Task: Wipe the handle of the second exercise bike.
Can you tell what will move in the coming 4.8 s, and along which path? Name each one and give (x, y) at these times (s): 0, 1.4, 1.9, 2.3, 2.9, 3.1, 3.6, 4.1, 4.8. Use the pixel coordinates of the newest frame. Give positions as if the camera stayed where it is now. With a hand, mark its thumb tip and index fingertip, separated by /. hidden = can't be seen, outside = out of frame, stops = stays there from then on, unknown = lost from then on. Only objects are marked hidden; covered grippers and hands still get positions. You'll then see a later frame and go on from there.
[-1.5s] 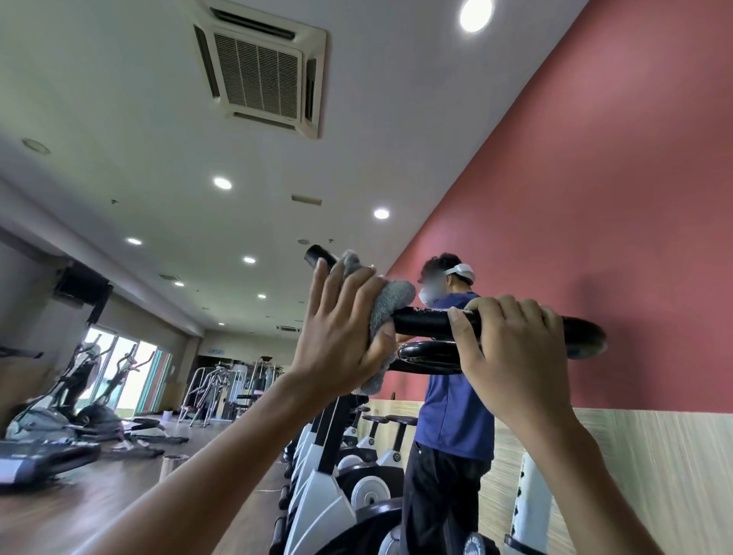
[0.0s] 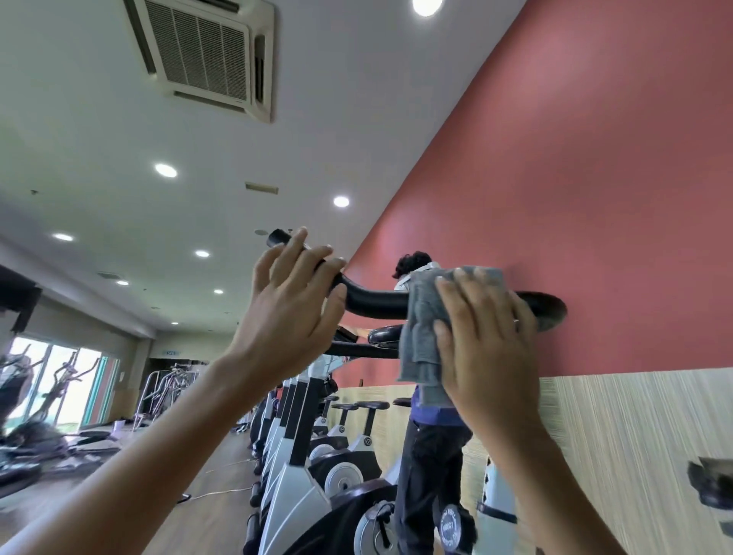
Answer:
gray cleaning cloth: (433, 318) (461, 288) (537, 303) (549, 303) (545, 313) (539, 317) (505, 300) (420, 316) (420, 302)
left hand: (336, 285)/(338, 266) (363, 303)/(361, 277) (413, 307)/(404, 289) (449, 305)/(433, 271) (455, 309)/(442, 275) (454, 306)/(439, 273) (444, 305)/(439, 258) (355, 288)/(352, 289) (319, 256)/(324, 275)
right hand: (445, 314)/(450, 279) (421, 309)/(446, 271) (538, 306)/(569, 275) (550, 312)/(572, 285) (540, 327)/(566, 302) (553, 322)/(550, 298) (513, 299)/(524, 276) (421, 284)/(442, 291) (425, 285)/(437, 299)

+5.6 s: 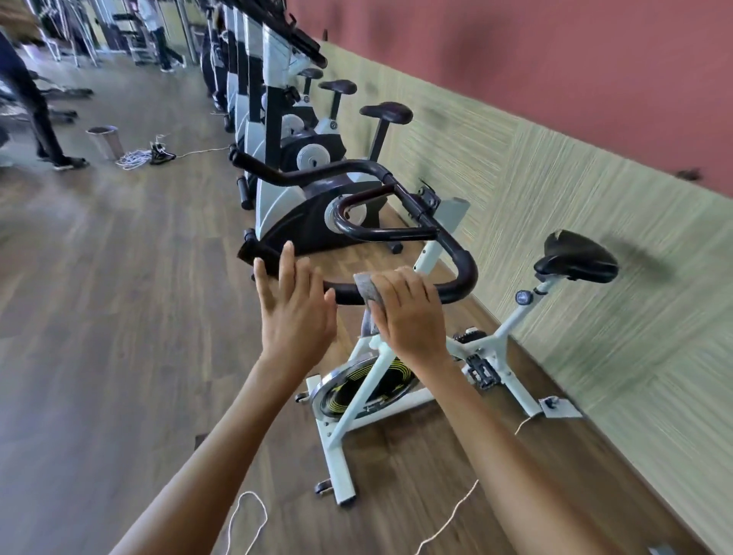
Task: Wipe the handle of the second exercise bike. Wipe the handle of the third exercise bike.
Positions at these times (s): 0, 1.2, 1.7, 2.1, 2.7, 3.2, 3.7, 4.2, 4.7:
gray cleaning cloth: (368, 289) (451, 272) (451, 276) (441, 288) outside hidden outside outside outside
left hand: (325, 292)/(310, 281) (382, 288)/(373, 288) (345, 292)/(325, 282) (346, 315)/(333, 289) outside outside outside outside outside
right hand: (377, 293)/(382, 279) (453, 277)/(449, 261) (455, 260)/(452, 251) (437, 292)/(445, 279) outside unknown

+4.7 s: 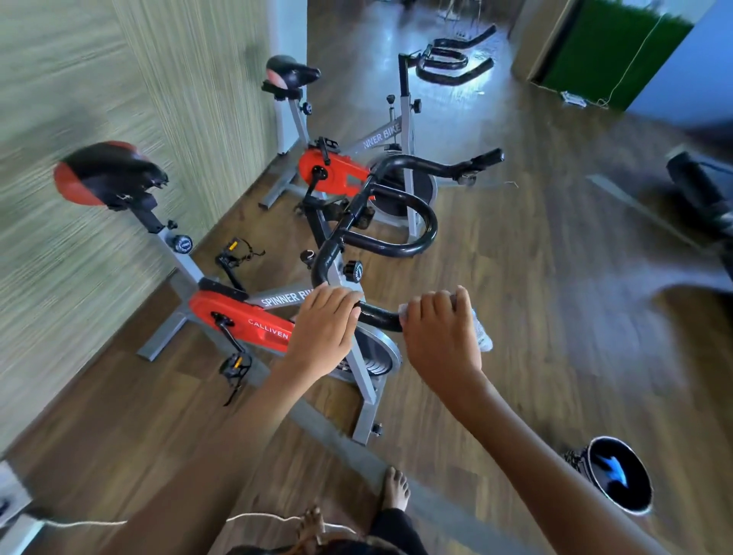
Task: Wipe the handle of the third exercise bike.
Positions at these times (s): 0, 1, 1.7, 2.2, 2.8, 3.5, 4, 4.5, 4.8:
gray cleaning cloth: (472, 327) (383, 315) (426, 305) (443, 326) (435, 325) (418, 327) (377, 331) (398, 321) (386, 319)
left hand: (353, 306)/(355, 299) (353, 304)/(355, 298) (354, 308)/(357, 298) (359, 328)/(364, 305) (360, 322)/(367, 292) (348, 315)/(355, 288) (363, 335)/(354, 290) (399, 331)/(387, 301) (393, 327)/(377, 303)
right hand: (419, 321)/(427, 315) (397, 328)/(397, 300) (406, 321)/(411, 303) (419, 332)/(452, 325) (404, 327)/(433, 328) (421, 327)/(424, 314) (373, 341)/(382, 303) (444, 328)/(440, 303) (439, 332)/(438, 305)

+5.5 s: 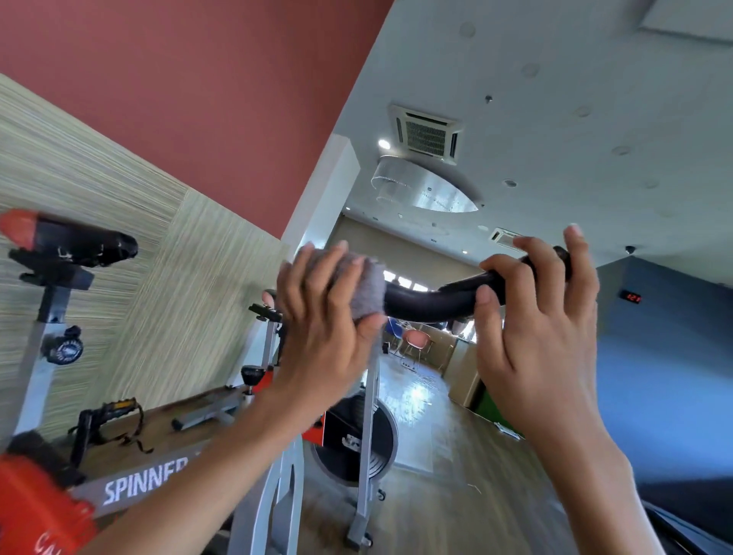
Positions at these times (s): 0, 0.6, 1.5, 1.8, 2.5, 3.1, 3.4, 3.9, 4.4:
gray cleaning cloth: (361, 288) (362, 297) (315, 286) (313, 271) (310, 289) (408, 296) (401, 327) (375, 336) (380, 314)
left hand: (384, 301)/(360, 255) (379, 302)/(355, 252) (300, 268)/(311, 239) (306, 270)/(304, 239) (301, 269)/(296, 241) (425, 311)/(405, 266) (438, 284)/(408, 289) (437, 274)/(379, 294) (417, 258)/(389, 293)
right hand: (493, 286)/(494, 267) (503, 284)/(499, 263) (419, 282)/(455, 269) (423, 288)/(458, 273) (410, 281)/(431, 284) (509, 246)/(496, 266) (505, 256)/(503, 279) (498, 242)/(502, 275) (491, 275)/(510, 272)

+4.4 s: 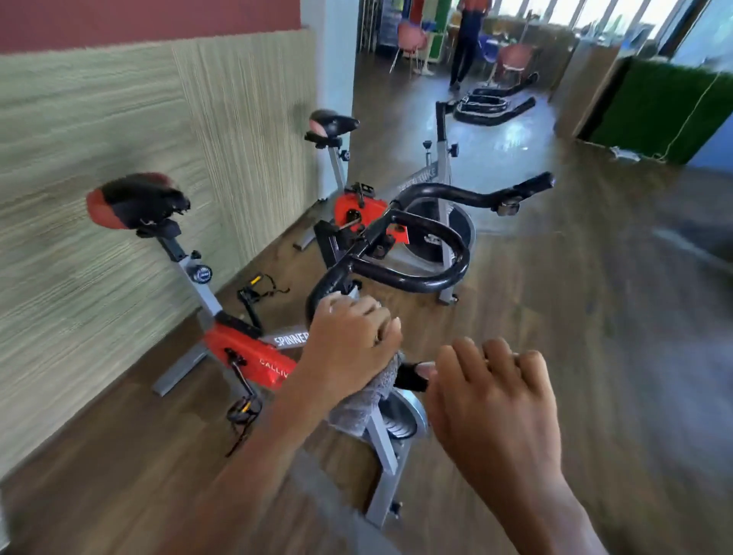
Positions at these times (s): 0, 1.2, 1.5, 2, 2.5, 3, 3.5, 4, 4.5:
gray cleaning cloth: (366, 395) (346, 290) (352, 273) (347, 272) (341, 280) (321, 312) (497, 451) (643, 355) (596, 245)
left hand: (399, 314)/(383, 330) (340, 302)/(328, 267) (348, 279)/(341, 249) (341, 281)/(333, 253) (342, 295)/(333, 263) (323, 330)/(315, 297) (496, 452)/(492, 427) (645, 350)/(638, 342) (596, 242)/(594, 241)
right hand: (455, 359)/(459, 384) (448, 360)/(460, 374) (450, 352)/(456, 372) (454, 353)/(452, 372) (451, 354)/(451, 371) (446, 365)/(451, 356) (633, 489)/(630, 492) outside (661, 243)/(657, 254)

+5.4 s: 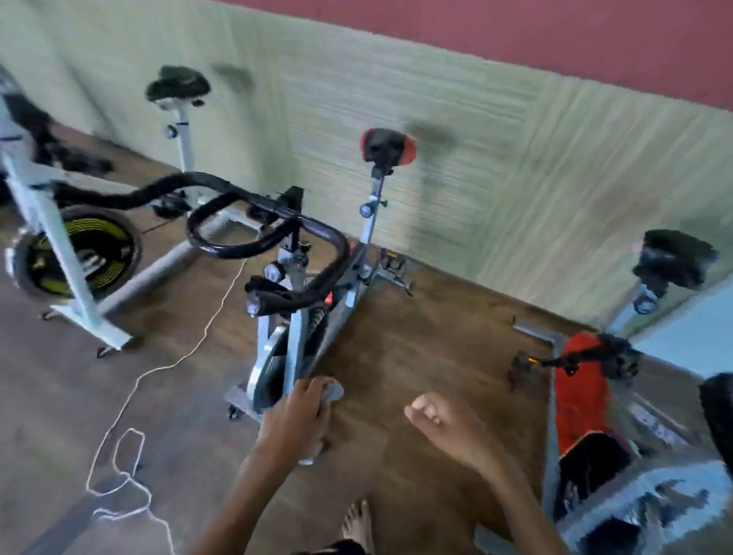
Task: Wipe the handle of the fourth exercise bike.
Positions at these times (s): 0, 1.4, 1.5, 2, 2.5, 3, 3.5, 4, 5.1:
gray cleaning cloth: (329, 395) (274, 293) (263, 284) (264, 291) (275, 291) (270, 291) (282, 289) (268, 289) (286, 291)
left hand: (327, 397)/(328, 375) (253, 285)/(261, 284) (271, 292)/(258, 287) (262, 303)/(250, 293) (254, 287)/(260, 286) (311, 293)/(287, 289) (295, 295)/(281, 289) (290, 305)/(280, 292) (305, 298)/(288, 281)
right hand: (405, 408)/(413, 415) (327, 273)/(316, 279) (327, 273)/(317, 280) (327, 274)/(317, 278) (326, 274)/(317, 278) (325, 276)/(316, 277) (321, 272)/(317, 274) (324, 269)/(317, 275) (326, 280)/(316, 272)

